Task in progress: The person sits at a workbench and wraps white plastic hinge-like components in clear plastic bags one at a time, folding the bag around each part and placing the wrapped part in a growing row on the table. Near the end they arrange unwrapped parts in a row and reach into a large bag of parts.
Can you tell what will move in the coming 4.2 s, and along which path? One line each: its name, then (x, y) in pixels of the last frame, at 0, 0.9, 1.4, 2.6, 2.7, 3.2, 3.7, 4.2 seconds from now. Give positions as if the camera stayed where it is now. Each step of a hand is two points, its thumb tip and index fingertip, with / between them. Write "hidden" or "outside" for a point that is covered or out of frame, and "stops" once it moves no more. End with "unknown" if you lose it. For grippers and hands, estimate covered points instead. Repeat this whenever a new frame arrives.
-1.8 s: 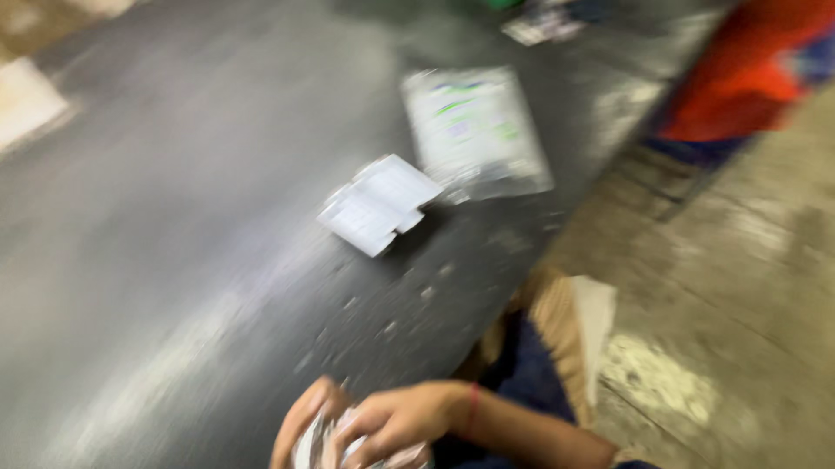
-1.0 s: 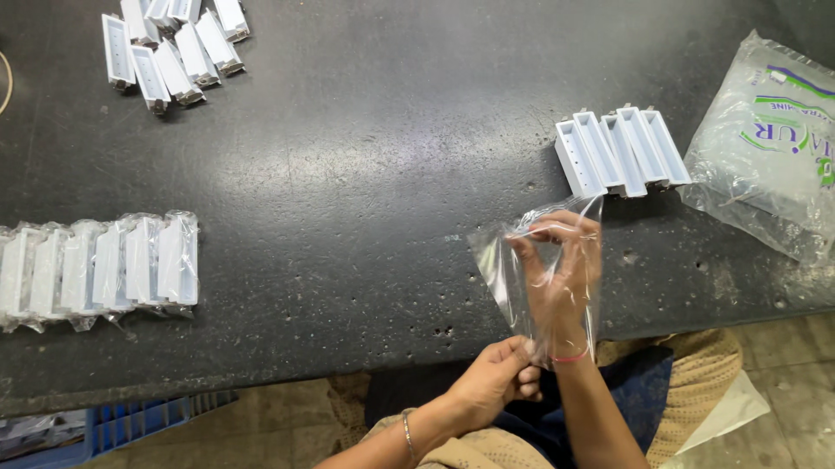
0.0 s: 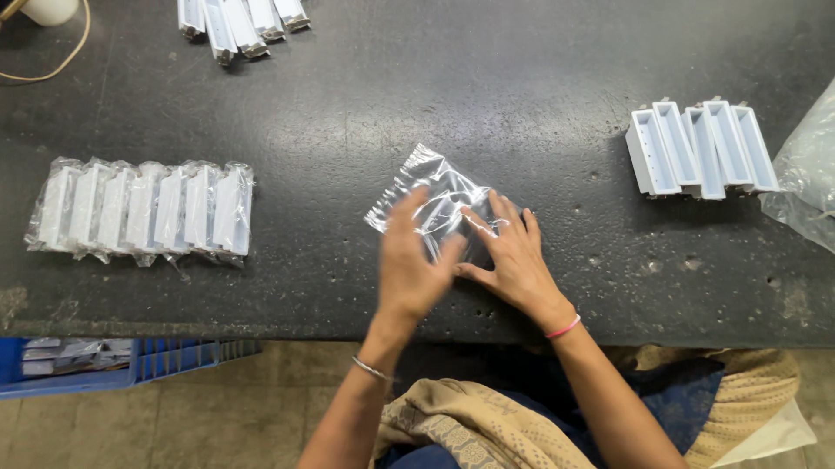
clear plastic bag: (437, 206) (434, 209) (437, 219) (443, 209) (444, 209) (440, 222) (469, 281) (468, 263)
white plastic component: (650, 154) (629, 170) (526, 261) (443, 206) (443, 207) (433, 220) (460, 286) (464, 274)
left hand: (451, 243)/(418, 194) (477, 226)/(468, 205) (484, 238)/(476, 210) (503, 238)/(497, 205) (504, 235)/(500, 204) (510, 238)/(495, 190) (494, 262)/(485, 226) (494, 227)/(487, 224)
right hand: (459, 272)/(466, 211) (627, 200)/(640, 195) (556, 269)/(549, 271) (491, 259)/(482, 241) (492, 280)/(487, 243) (481, 263)/(477, 242) (520, 253)/(516, 247) (543, 257)/(540, 233)

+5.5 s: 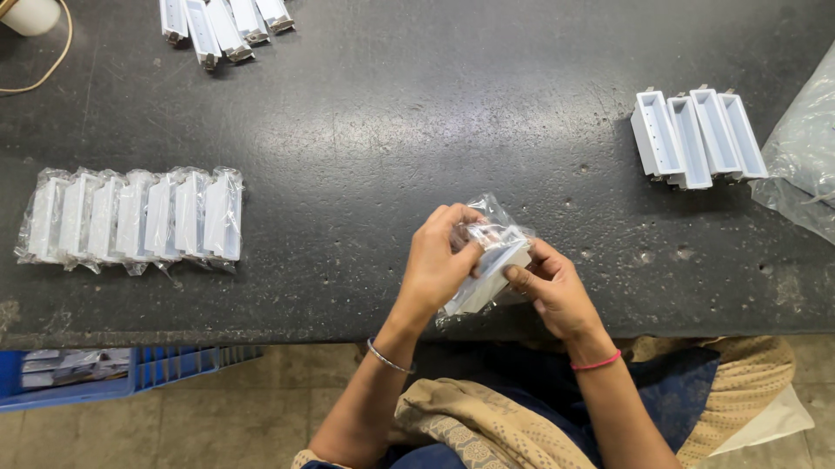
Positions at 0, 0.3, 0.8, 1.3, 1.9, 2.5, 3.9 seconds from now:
clear plastic bag: (488, 258) (500, 261) (495, 288) (491, 256) (499, 250) (491, 248) (493, 254)
white plastic component: (489, 276) (498, 276) (493, 295) (486, 256) (491, 254) (486, 251) (490, 258)
left hand: (491, 241)/(480, 225) (494, 255)/(486, 231) (509, 260)/(478, 213) (489, 244)/(476, 210) (494, 250)/(485, 228) (488, 258)/(481, 225) (481, 257)/(494, 232)
right hand: (510, 269)/(504, 246) (513, 272)/(508, 250) (514, 287)/(505, 250) (509, 267)/(515, 229) (521, 251)/(516, 229) (509, 240)/(497, 225) (506, 244)/(493, 233)

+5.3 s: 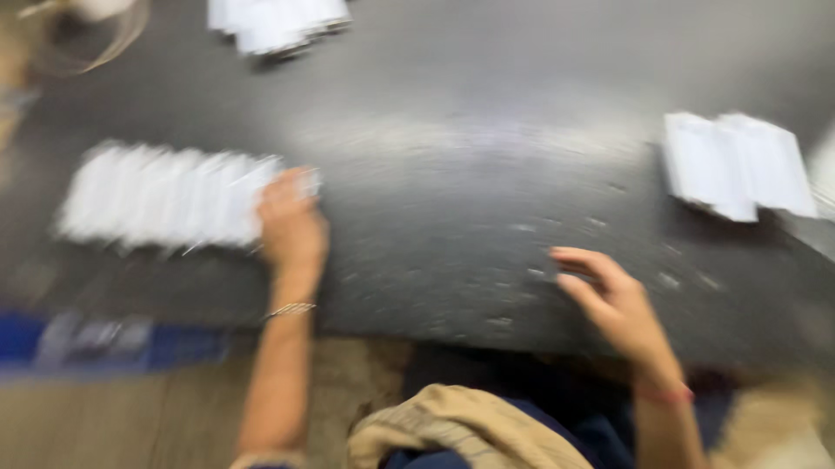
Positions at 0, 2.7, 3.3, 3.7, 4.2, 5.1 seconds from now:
clear plastic bag: (300, 193) hidden (312, 209) stops
clear plastic bag: hidden hidden (813, 247) (785, 263) (543, 331) (538, 340)
left hand: (306, 202)/(299, 175) (401, 218)/(397, 202) (415, 230)/(408, 210) (478, 262)/(469, 227) (558, 329)/(551, 264) (536, 278)/(535, 270)
right hand: (563, 278)/(557, 254) outside (782, 262)/(794, 267) (713, 280)/(727, 283) (576, 320)/(567, 313) (561, 291)/(563, 290)

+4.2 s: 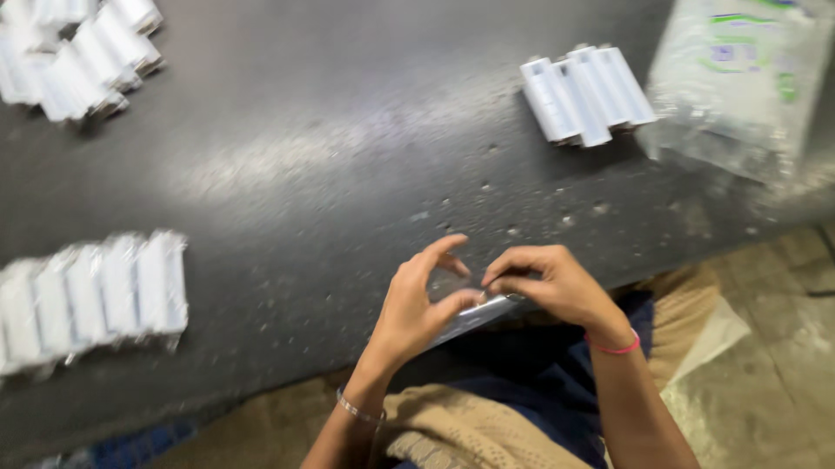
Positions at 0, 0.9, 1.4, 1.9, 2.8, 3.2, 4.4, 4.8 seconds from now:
clear plastic bag: (472, 307) (464, 322) (486, 335) (479, 343) (463, 323) (448, 329) (474, 237) (395, 228)
left hand: (480, 304)/(456, 242) (442, 262)/(438, 255) (443, 262)/(444, 266) (461, 272)/(462, 261) (401, 233)/(407, 269) (444, 240)/(450, 264) (424, 243)/(423, 232) (326, 226)/(319, 230)
right hand: (499, 285)/(489, 281) (473, 265)/(474, 263) (473, 258)/(475, 267) (471, 269)/(470, 270) (542, 250)/(537, 292) (478, 318)/(453, 319) (423, 278)/(434, 194) (428, 286)/(430, 214)

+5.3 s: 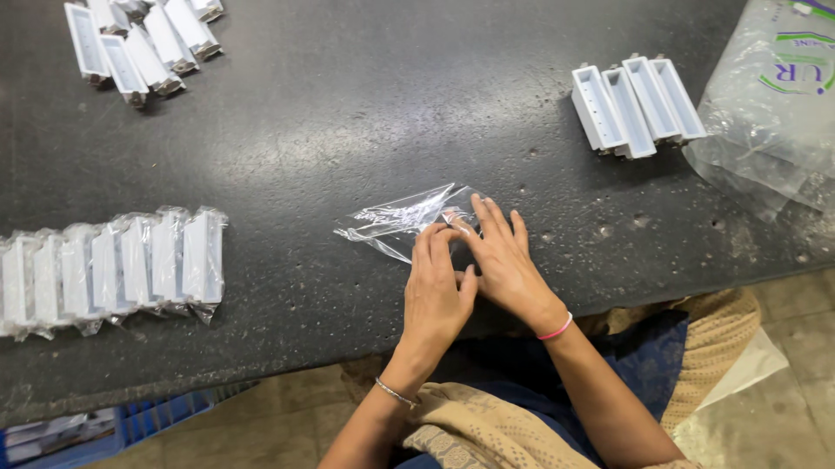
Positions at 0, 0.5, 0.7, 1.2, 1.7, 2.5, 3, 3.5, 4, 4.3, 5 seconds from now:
clear plastic bag: (411, 224) (416, 217) (414, 204) (414, 203) (432, 202) (434, 196) (430, 213) (454, 268) (463, 273) (457, 271) (456, 257)
white plastic component: (596, 108) (596, 108) (596, 107) (541, 232) (471, 219) (430, 190) (426, 212) (457, 277) (454, 281) (451, 276) (466, 272)
left hand: (473, 269)/(453, 230) (446, 228)/(441, 203) (456, 221)/(450, 205) (459, 221)/(455, 199) (484, 236)/(482, 205) (458, 259)/(454, 234) (478, 268)/(472, 245) (477, 267)/(454, 221) (490, 244)/(471, 230) (466, 219)/(459, 219) (400, 217)/(392, 210)
right hand: (468, 268)/(451, 212) (533, 192)/(538, 177) (590, 138)/(606, 126) (575, 238)/(570, 241) (501, 247)/(495, 242) (464, 233)/(461, 213) (486, 287)/(455, 239) (498, 291)/(485, 268) (517, 222)/(511, 212) (541, 221)/(537, 206) (493, 258)/(487, 239)

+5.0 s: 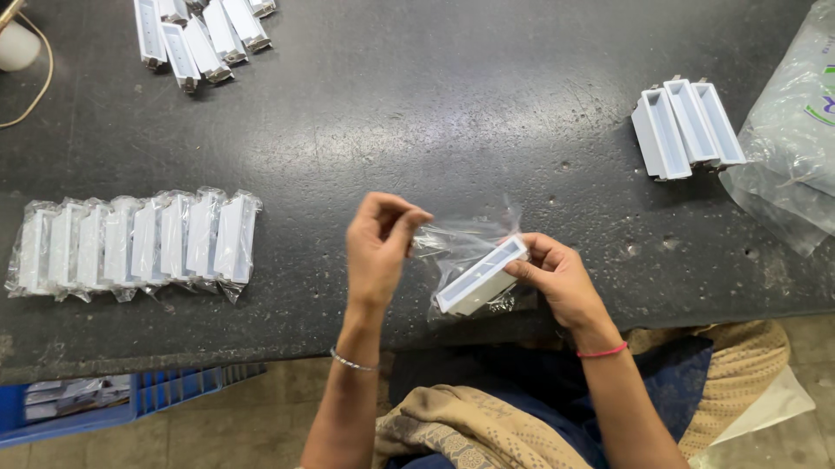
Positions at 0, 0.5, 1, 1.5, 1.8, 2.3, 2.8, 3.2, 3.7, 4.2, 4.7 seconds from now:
clear plastic bag: (472, 261) (480, 273) (477, 264) (475, 293) (486, 268) (500, 288) (508, 291) (495, 300) (505, 262) stops
white plastic component: (481, 276) (487, 286) (483, 286) (478, 307) (494, 288) (497, 298) (506, 300) (492, 305) (493, 271) stops
left hand: (422, 216)/(415, 209) (487, 266)/(477, 259) (440, 215)/(429, 209) (486, 219)/(478, 216) (444, 260)/(404, 199) (499, 271)/(486, 263) (502, 283)/(498, 259) (502, 282)/(493, 239) (495, 271)/(485, 237) (492, 266)/(479, 242) (496, 275)/(487, 244)
right hand: (509, 265)/(504, 246) (512, 276)/(502, 254) (513, 272)/(504, 253) (501, 293)/(493, 272) (523, 271)/(514, 252) (518, 282)/(508, 263) (520, 286)/(508, 262) (514, 283)/(499, 258) (529, 242)/(533, 233) (519, 263)/(510, 242) (520, 253)/(505, 239)

